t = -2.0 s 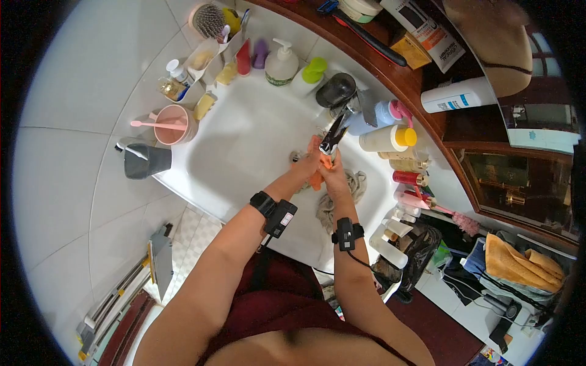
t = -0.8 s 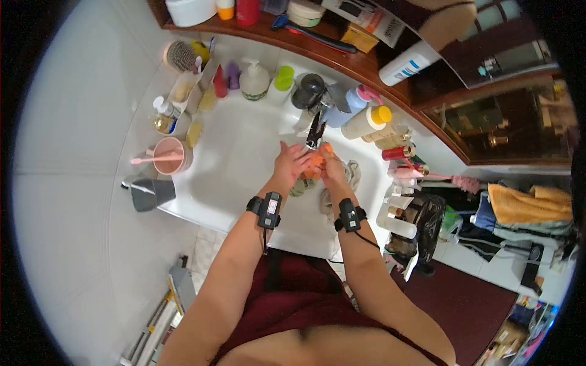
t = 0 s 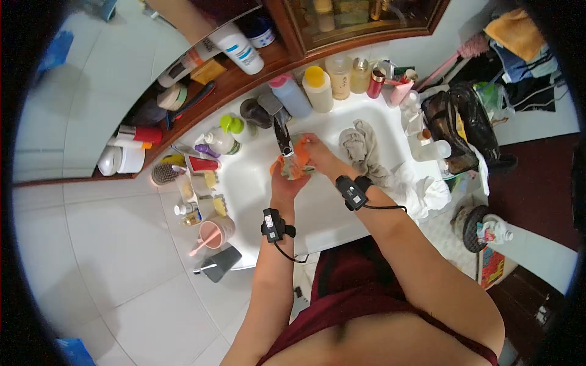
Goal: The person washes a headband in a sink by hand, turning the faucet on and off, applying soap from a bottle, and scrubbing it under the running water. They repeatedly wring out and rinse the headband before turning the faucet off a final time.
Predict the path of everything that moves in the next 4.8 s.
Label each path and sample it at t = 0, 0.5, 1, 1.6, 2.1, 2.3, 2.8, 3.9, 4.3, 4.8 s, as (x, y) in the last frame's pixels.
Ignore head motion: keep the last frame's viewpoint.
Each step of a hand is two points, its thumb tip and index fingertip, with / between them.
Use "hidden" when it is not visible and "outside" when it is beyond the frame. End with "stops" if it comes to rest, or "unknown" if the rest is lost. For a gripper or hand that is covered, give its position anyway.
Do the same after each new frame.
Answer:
orange and green headband: (295, 157) (302, 155) (285, 163) (282, 167) (283, 166) (291, 169) (298, 166) (288, 157) (298, 167) (289, 176)
left hand: (275, 160)/(287, 156) (285, 155)/(301, 153) (293, 151)/(300, 147) (290, 156)/(298, 154) (262, 159)/(285, 152) (268, 155)/(282, 155) (274, 158)/(286, 152) (274, 156)/(287, 149) (271, 156)/(289, 146) (267, 160)/(288, 154)
right hand: (300, 145)/(299, 139) (282, 159)/(284, 153) (290, 151)/(294, 142) (298, 150)/(295, 153) (290, 162)/(291, 157) (280, 170)/(283, 166) (296, 157)/(298, 156) (286, 164)/(297, 162) (293, 170)/(289, 150) (286, 187)/(283, 178)

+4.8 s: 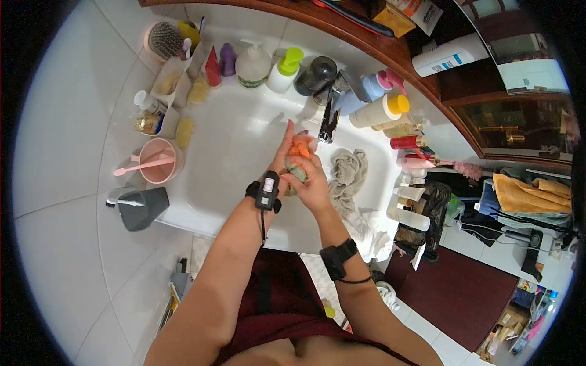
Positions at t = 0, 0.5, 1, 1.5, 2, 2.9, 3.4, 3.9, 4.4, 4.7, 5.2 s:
orange and green headband: (299, 158) (310, 161) (301, 164) (304, 162) (298, 167) (303, 161) (297, 154) (307, 147) (288, 146) (294, 141) (306, 156)
left hand: (288, 125)/(304, 135) (298, 124)/(310, 136) (308, 146)/(302, 131) (295, 141)/(290, 133) (308, 147)/(310, 140) (291, 136)/(305, 140) (289, 135)/(301, 135) (289, 134)/(299, 138) (296, 136)/(308, 135) (289, 126)/(298, 128) (301, 135)/(309, 140)
right hand: (293, 168)/(298, 157) (319, 143)/(317, 146) (322, 143)/(318, 140) (328, 140)/(324, 136) (321, 147)/(322, 143) (305, 136)/(312, 139) (295, 151)/(303, 146) (300, 140)/(306, 143) (298, 139)/(301, 136) (296, 144)/(299, 142) (322, 138)/(318, 136)

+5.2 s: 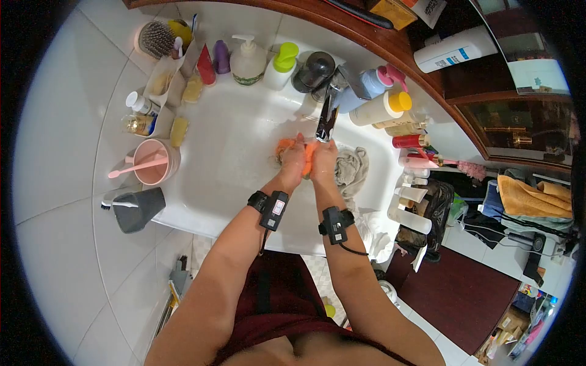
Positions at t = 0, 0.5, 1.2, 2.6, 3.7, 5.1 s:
left hand: (298, 133)/(307, 139) (284, 129)/(309, 133) (291, 127)/(303, 131) (284, 121)/(300, 127) (295, 136)/(297, 131) (278, 136)/(281, 139)
right hand: (320, 136)/(316, 134) (306, 148)/(309, 140) (312, 142)/(311, 145) (312, 145)/(315, 136) (306, 157)/(312, 150) (322, 142)/(324, 131)

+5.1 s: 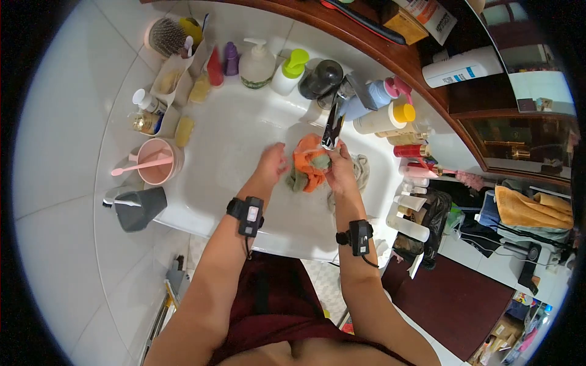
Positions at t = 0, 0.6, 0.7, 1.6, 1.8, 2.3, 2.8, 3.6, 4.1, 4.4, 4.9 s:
orange and green headband: (309, 163) (305, 150) (302, 148) (311, 163) (311, 170) (309, 167) (309, 171) (305, 159) (296, 158) (305, 158) (312, 172)
left hand: (283, 141)/(285, 144) (301, 141)/(308, 136) (301, 139)/(307, 136) (304, 136)/(314, 144) (305, 134)/(311, 142) (302, 143)/(303, 148) (284, 135)/(288, 147) (284, 123)/(297, 133) (272, 129)/(284, 133) (275, 130)/(292, 131) (290, 138)/(314, 151)
right hand: (326, 149)/(328, 138) (306, 146)/(309, 152) (309, 146)/(312, 146) (309, 164)/(312, 164) (319, 155)/(316, 155) (319, 154)/(314, 150) (314, 162)/(315, 153) (305, 167)/(308, 152) (300, 162)/(303, 150) (307, 154)/(314, 144) (310, 181)/(320, 165)

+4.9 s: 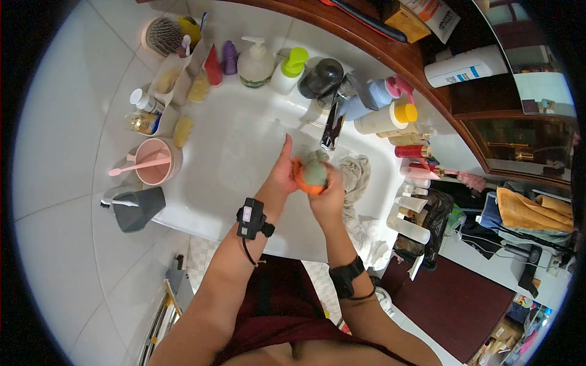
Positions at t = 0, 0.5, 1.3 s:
orange and green headband: (311, 173) (322, 167) (315, 168)
left hand: (289, 138)/(314, 151) (310, 156)/(318, 155) (323, 167)/(322, 157)
right hand: (310, 182)/(320, 166) (337, 159)/(340, 149) (319, 146)/(320, 139)

